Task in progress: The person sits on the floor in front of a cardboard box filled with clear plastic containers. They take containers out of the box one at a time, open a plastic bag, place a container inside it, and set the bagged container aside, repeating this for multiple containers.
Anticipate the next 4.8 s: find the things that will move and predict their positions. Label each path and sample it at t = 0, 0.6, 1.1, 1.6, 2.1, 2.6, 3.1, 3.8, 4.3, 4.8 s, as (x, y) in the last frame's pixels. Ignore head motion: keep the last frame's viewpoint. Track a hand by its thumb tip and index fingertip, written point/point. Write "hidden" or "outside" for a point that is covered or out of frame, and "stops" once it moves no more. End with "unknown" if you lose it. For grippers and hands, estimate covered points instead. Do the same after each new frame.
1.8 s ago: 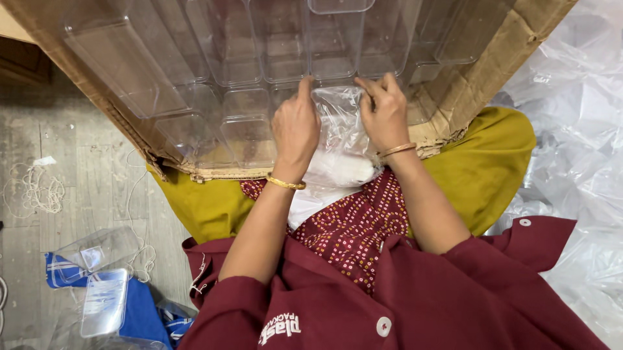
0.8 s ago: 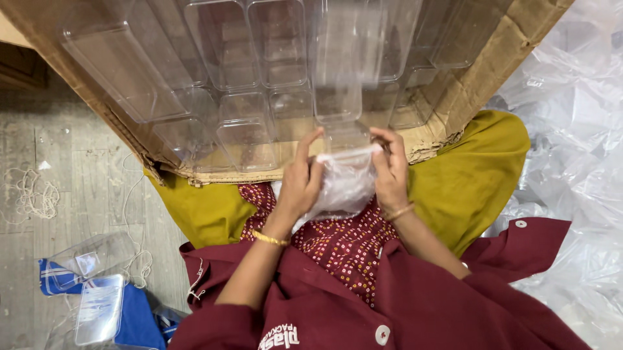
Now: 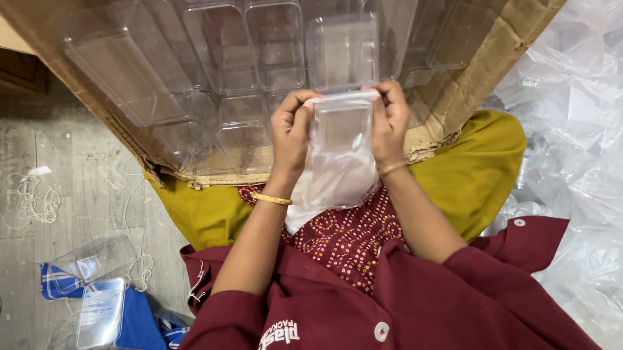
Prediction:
clear plastic container: (343, 87) (349, 199) (608, 76) hidden hidden hidden hidden hidden hidden hidden
thin clear plastic bag: (341, 151) (345, 194) (604, 76) hidden hidden hidden hidden hidden hidden hidden
thin clear plastic bag: hidden hidden hidden hidden hidden hidden (327, 170) (369, 117) (315, 169) (316, 187)
left hand: (309, 103)/(317, 98) (344, 100)/(338, 105) (291, 100)/(296, 89) (301, 123)/(307, 117) (298, 155)/(307, 147) (297, 158)/(309, 150) (318, 166)/(316, 152) (314, 145)/(315, 136) (312, 117)/(326, 108) (308, 124)/(322, 124)
right hand: (372, 94)/(370, 90) (373, 136)/(344, 141) outside/(621, 96) (342, 182)/(331, 174) (332, 163)/(323, 155) (330, 167)/(327, 163) (334, 157)/(333, 155) (408, 71)/(414, 74) (293, 243)/(290, 245) (332, 137)/(328, 120)

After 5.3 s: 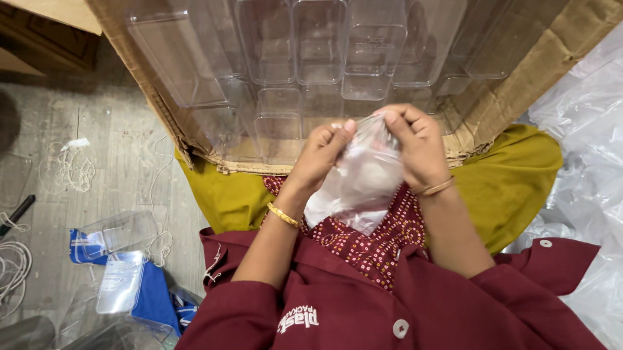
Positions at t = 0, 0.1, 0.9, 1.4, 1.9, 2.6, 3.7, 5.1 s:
clear plastic container: (373, 60) (373, 60) (381, 55) (420, 71) (434, 105) outside hidden hidden
thin clear plastic bag: (358, 175) (363, 177) (364, 120) (412, 103) (439, 120) outside hidden hidden
left hand: (347, 121)/(359, 134) (347, 125)/(359, 141) (346, 64)/(353, 33) (389, 48)/(393, 37) (391, 60)/(387, 72) (344, 134)/(341, 131) (329, 176)/(342, 177) (240, 141)/(257, 142)
right hand: (388, 121)/(379, 123) (394, 123)/(385, 129) (421, 74)/(416, 51) (457, 48)/(455, 42) (447, 82)/(438, 65) outside (371, 159)/(365, 154) (247, 249)/(240, 233)

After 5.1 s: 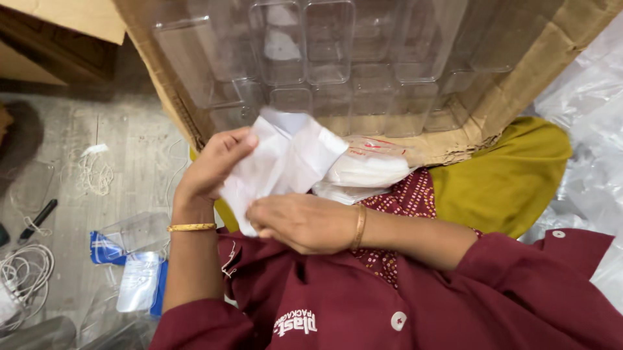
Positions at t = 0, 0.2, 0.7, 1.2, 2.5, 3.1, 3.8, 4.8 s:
bunch of translucent plastic bags: (277, 165) (268, 196) (262, 209) (264, 203) (281, 201) (266, 212) (252, 206) (253, 198)
clear plastic container: (291, 107) (291, 107) (291, 107) (291, 107) (291, 107) (291, 107) (291, 121) (273, 145)
thin clear plastic bag: hidden hidden hidden hidden (290, 165) (298, 169) (302, 172) (281, 156)
left hand: (253, 137)/(269, 138) (277, 167)/(281, 165) (247, 184)/(257, 175) (251, 158)/(253, 147) (267, 138)/(273, 127) (265, 146)/(258, 151) (273, 136)/(274, 117) (229, 118)/(224, 110)
right hand: (262, 237)/(255, 223) (260, 257)/(257, 248) (275, 173)/(269, 138) (284, 159)/(288, 157) (308, 127)/(302, 124) (344, 116)/(338, 130) (335, 131)/(326, 114) (286, 106)/(281, 106)

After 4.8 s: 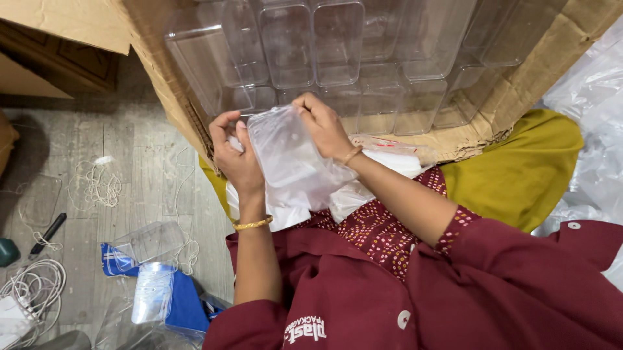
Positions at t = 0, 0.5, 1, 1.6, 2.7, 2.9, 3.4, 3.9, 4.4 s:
bunch of translucent plastic bags: (268, 202) (298, 191) (297, 186) (305, 188) (257, 183) (214, 160) (228, 152) (266, 172) (268, 178)
clear plastic container: (285, 148) (406, 140) hidden hidden hidden hidden hidden hidden hidden
thin clear plastic bag: (294, 158) (397, 146) hidden hidden hidden hidden hidden hidden hidden
clear plastic container: (209, 70) (209, 70) (209, 70) (209, 70) (209, 70) (209, 70) (242, 102) (300, 98) (310, 114)
thin clear plastic bag: hidden hidden hidden hidden (281, 164) (257, 112) (251, 120) (301, 130) (302, 141)
left hand: (241, 123)/(236, 115) (293, 125)/(288, 109) (283, 133)/(294, 130) (298, 140)/(295, 129) (219, 137)/(223, 146) (216, 89)/(208, 83) (206, 91)/(206, 72) (271, 103)/(274, 86) (283, 113)/(283, 104)
right hand: (297, 108)/(292, 108) (484, 134)/(461, 104) outside (328, 141)/(327, 135) (323, 112)/(318, 119) (281, 48)/(272, 43) (282, 80)/(248, 56) (336, 86)/(324, 75) (336, 93)/(329, 82)

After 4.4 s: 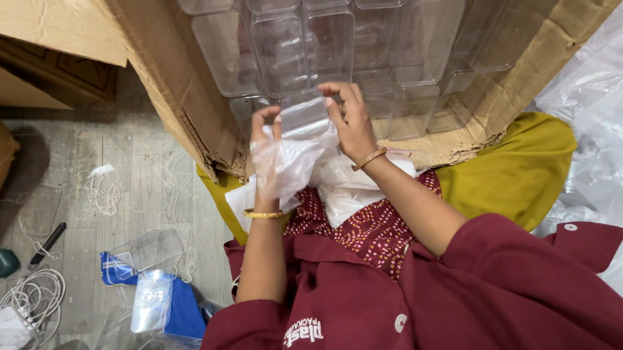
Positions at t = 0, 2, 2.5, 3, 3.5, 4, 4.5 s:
bunch of translucent plastic bags: (265, 185) (292, 210) (294, 207) (297, 208) (296, 195) (301, 198) (294, 208)
clear plastic container: hidden (339, 138) (339, 138) (316, 126) (304, 122) stops
left hand: (278, 121)/(278, 111) (281, 148)/(299, 155) (272, 144)/(296, 151) (287, 148)/(299, 142) (265, 136)/(289, 141) (272, 141)/(293, 150) (299, 158)/(299, 144)
right hand: (329, 101)/(322, 90) outside (335, 150)/(335, 141) (336, 160)/(336, 103) (327, 140)/(338, 96) (317, 150)/(313, 137) (326, 151)/(324, 147)

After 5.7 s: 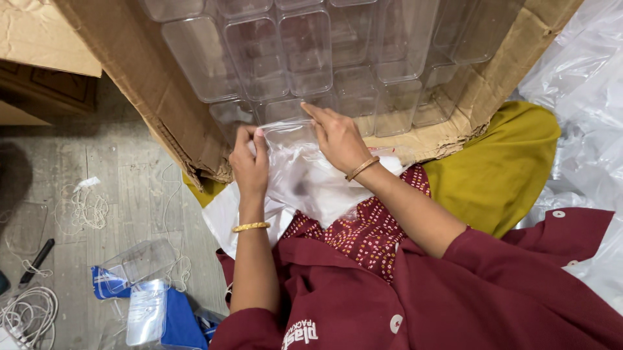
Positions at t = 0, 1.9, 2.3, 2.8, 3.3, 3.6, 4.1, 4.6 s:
bunch of translucent plastic bags: (248, 212) (295, 197) (308, 185) (313, 185) (314, 188) (302, 197) (242, 126) (277, 155)
clear plastic container: (307, 52) (307, 52) (307, 52) (307, 52) (307, 52) (307, 52) (304, 54) (334, 98)
thin clear plastic bag: hidden hidden hidden (319, 161) (320, 159) (324, 157) (301, 95) (331, 115)
left hand: (259, 129)/(259, 130) (278, 140)/(280, 128) (296, 124)/(303, 117) (304, 128)/(298, 126) (301, 124)/(307, 125) (281, 115)/(283, 121) (278, 52)/(277, 18) (302, 77)/(310, 69)
right hand: (313, 122)/(303, 102) (557, 52)/(617, 21) (333, 142)/(330, 119) (332, 128)/(328, 122) (335, 120)/(327, 116) (365, 97)/(360, 111) (342, 41)/(330, 11) (367, 65)/(361, 60)

